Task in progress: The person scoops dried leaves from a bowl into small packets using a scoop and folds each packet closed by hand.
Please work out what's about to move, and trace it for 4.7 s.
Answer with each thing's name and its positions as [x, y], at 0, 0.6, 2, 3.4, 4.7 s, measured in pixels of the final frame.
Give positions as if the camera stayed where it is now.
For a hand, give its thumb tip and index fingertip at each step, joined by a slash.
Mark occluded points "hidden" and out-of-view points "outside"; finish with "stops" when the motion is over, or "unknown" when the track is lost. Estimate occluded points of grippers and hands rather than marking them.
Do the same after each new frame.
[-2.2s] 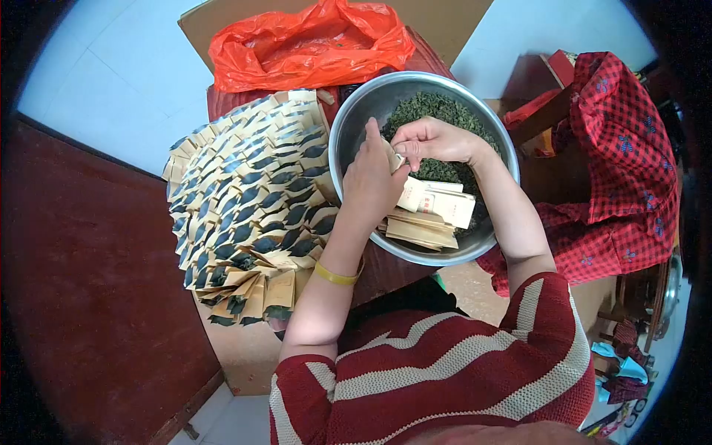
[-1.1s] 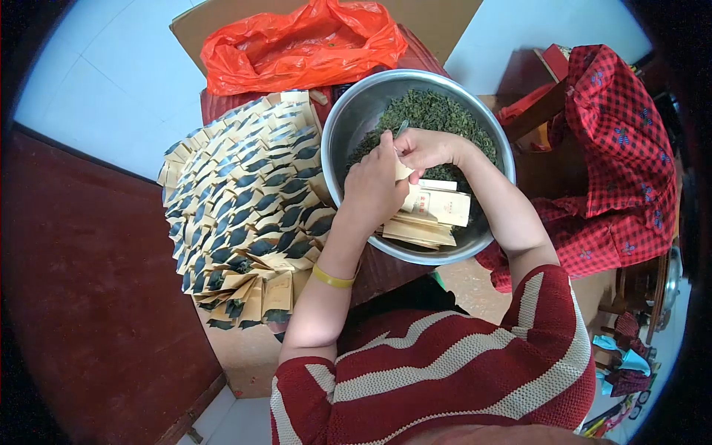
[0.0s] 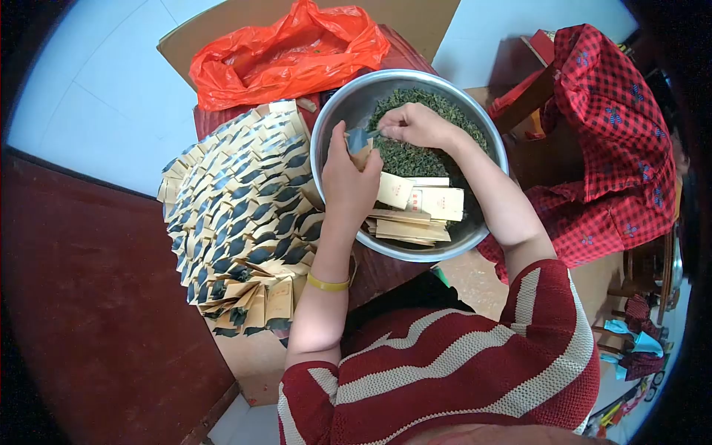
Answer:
small clear plastic scoop: [373, 133] [361, 128] [368, 132] [379, 118] hidden
left hand: [375, 152]/[342, 126] [374, 153]/[339, 128] [381, 162]/[340, 127] stops
right hand: [386, 134]/[382, 130] [373, 128]/[372, 126] [391, 118]/[388, 117] [405, 90]/[398, 97] [390, 156]/[378, 146]

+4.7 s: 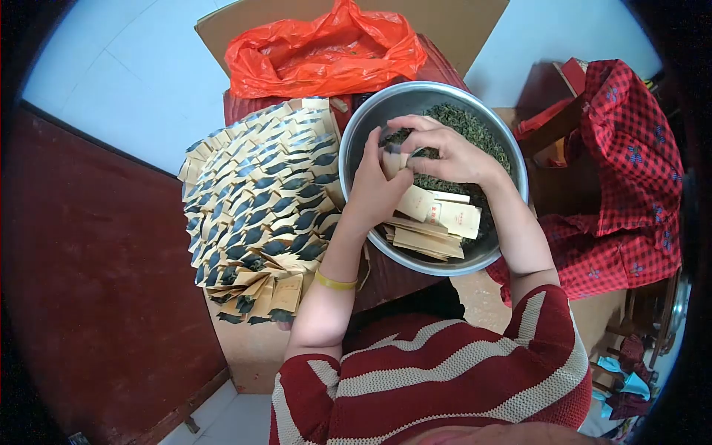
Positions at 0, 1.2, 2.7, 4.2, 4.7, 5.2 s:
kraft paper tea packet: [394, 161] [408, 164] hidden hidden hidden hidden
kraft paper tea packet: [415, 202] [415, 202] [415, 202] [401, 144] [397, 147] [396, 149]
left hand: [407, 170]/[374, 129] [425, 180]/[420, 170] outside [412, 154]/[392, 144] [411, 161]/[392, 147] [413, 166]/[391, 122]
right hand: [417, 167]/[407, 156] [408, 182]/[402, 176] [397, 176]/[388, 169] [418, 120]/[411, 143] [415, 129]/[402, 141] [413, 137]/[401, 147]

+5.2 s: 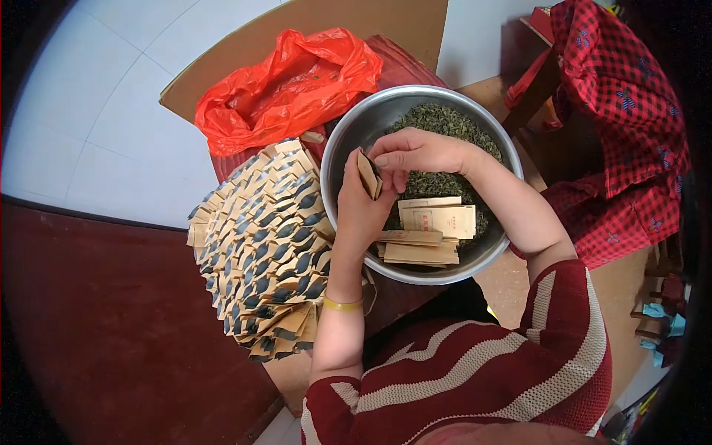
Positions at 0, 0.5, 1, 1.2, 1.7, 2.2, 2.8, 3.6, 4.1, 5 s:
small clear plastic scoop: hidden hidden hidden hidden hidden hidden hidden [392, 162] [378, 162] [389, 137]
kraft paper tea packet: [368, 175] [370, 172] [374, 174] [375, 175] [384, 172] [394, 176] [388, 174] [369, 168] stops
left hand: [391, 184]/[358, 147] [388, 180]/[354, 149] [391, 184]/[355, 149] [392, 185]/[353, 150] [396, 181]/[356, 144] [412, 183]/[389, 160] [403, 182]/[379, 165] [393, 172]/[372, 165] stops
right hand: [376, 163]/[371, 172] [382, 165]/[372, 169] [384, 170]/[371, 172] [387, 171]/[370, 173] [397, 170]/[386, 171] [392, 167]/[389, 167] [392, 139]/[384, 124] [407, 155]/[406, 145] [386, 159]/[382, 154] [388, 113]/[393, 126]

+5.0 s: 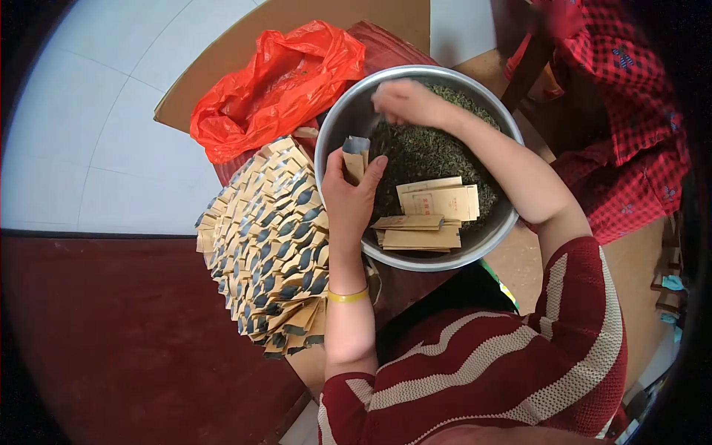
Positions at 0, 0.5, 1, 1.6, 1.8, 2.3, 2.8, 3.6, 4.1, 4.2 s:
small clear plastic scoop: [378, 122] [363, 132] [366, 112] [377, 142] [379, 149] [377, 126] [362, 142] [369, 129] [372, 123] [370, 130]
kraft paper tea packet: [356, 158] [361, 164] [358, 160] [347, 158] [344, 159] [354, 159] [361, 167] [351, 170] [363, 172] [364, 172]
right hand: [373, 99]/[381, 111] [371, 111]/[374, 107] [375, 100]/[376, 94] [370, 166]/[366, 161] [369, 137]/[378, 137] [365, 102]/[377, 117] [368, 129]/[369, 125] [374, 154]/[375, 153] [375, 95]/[376, 96] [372, 106]/[375, 105]

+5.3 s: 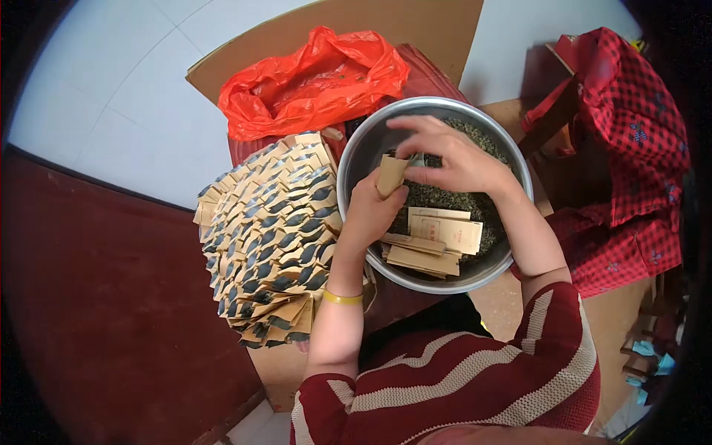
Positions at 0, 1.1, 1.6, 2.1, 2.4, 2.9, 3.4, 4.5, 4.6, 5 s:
kraft paper tea packet: [390, 175] [390, 177] [408, 144] [290, 308] hidden hidden hidden hidden hidden hidden
kraft paper tea packet: hidden hidden hidden hidden hidden [442, 214] [450, 204] [406, 172] [403, 176] [398, 185]
left hand: [404, 191]/[402, 175] [409, 184]/[405, 181] [397, 164]/[393, 162] [409, 186]/[397, 173] [403, 192]/[401, 175] [412, 221]/[410, 218] [417, 217]/[419, 217] [410, 194]/[393, 159] [410, 192]/[391, 155] [409, 196]/[389, 164]
right hand: [412, 173]/[407, 156] [407, 176]/[399, 167] [424, 139]/[423, 129] [302, 308]/[282, 294] [334, 206]/[322, 192] [423, 208]/[424, 203] [428, 194]/[433, 196] [414, 133]/[407, 144] [409, 147]/[404, 157] [398, 164]/[393, 169]

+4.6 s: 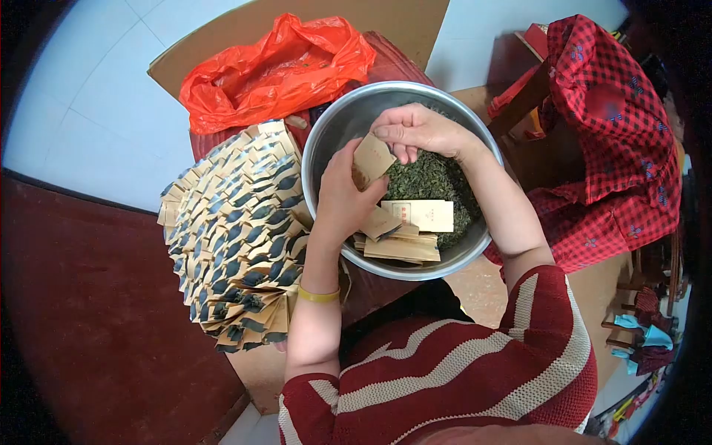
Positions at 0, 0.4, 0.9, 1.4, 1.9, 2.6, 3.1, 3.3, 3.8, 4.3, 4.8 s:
small clear plastic scoop: [385, 130] [385, 130] [385, 130] [385, 130] [385, 130] [385, 130] [385, 136] [383, 141] [363, 137] [372, 138] [382, 125]
kraft paper tea packet: [373, 159] [367, 169] [359, 167] [365, 170] [375, 175] [377, 168] [368, 161] [364, 161] [353, 157] stops
left hand: [380, 175]/[359, 138] [380, 181]/[356, 148] [376, 179]/[339, 145] [377, 181]/[343, 146] [383, 190]/[359, 150] [387, 181]/[365, 151] [377, 179]/[353, 152] [377, 178]/[350, 151] [372, 167]/[341, 144] stops
right hand: [378, 129]/[373, 139] [367, 147]/[361, 154] [367, 155]/[356, 154] [379, 165]/[358, 161] [372, 171]/[374, 176] [378, 162]/[381, 172] [391, 120]/[390, 115] [393, 134]/[388, 128] [375, 136]/[372, 136] [386, 125]/[386, 120] [383, 113]/[383, 112]

